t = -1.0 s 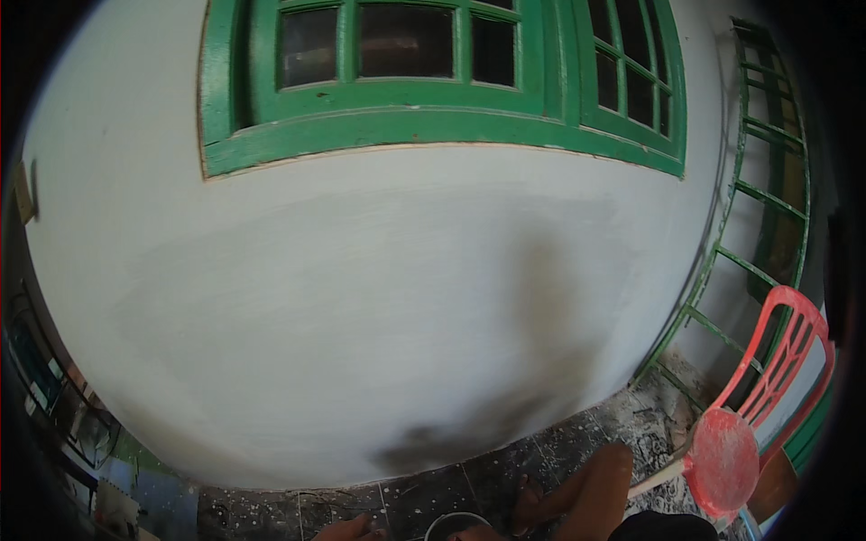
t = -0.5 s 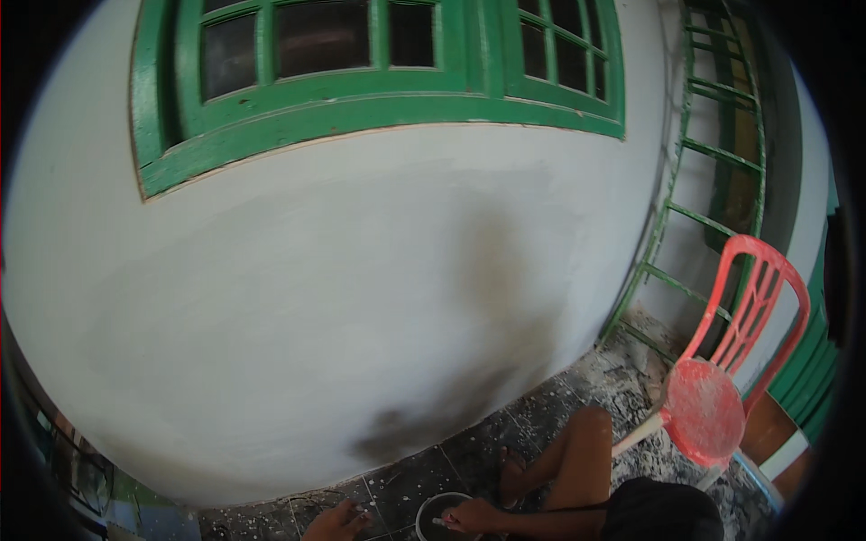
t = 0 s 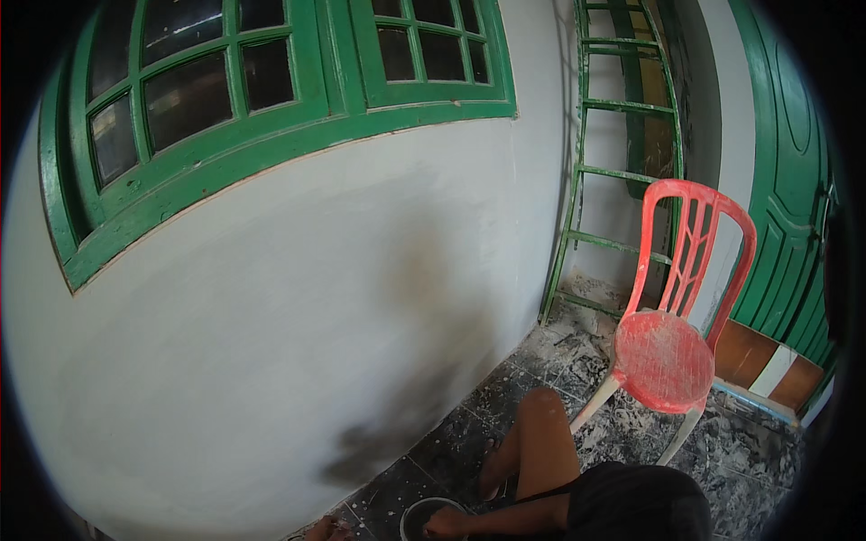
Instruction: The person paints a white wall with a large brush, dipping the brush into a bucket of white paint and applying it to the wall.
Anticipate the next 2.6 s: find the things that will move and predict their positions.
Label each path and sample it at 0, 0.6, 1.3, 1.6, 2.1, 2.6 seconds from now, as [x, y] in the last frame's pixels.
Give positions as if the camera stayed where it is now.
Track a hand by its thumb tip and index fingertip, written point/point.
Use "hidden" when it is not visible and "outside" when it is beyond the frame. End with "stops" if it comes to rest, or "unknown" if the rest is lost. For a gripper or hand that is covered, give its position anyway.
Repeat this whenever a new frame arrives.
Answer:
large paint brush: [428, 522] [430, 516] [441, 511] [446, 509] stops
left hand: outside/[337, 524] [346, 523]/[346, 514] [361, 509]/[369, 509] [360, 510]/[367, 510] [364, 506]/[372, 507] [359, 511]/[365, 509]
right hand: [423, 534]/[427, 530] [430, 513]/[435, 508] [455, 497]/[456, 488] [454, 492]/[449, 490] [455, 498]/[457, 494] [457, 497]/[461, 494]

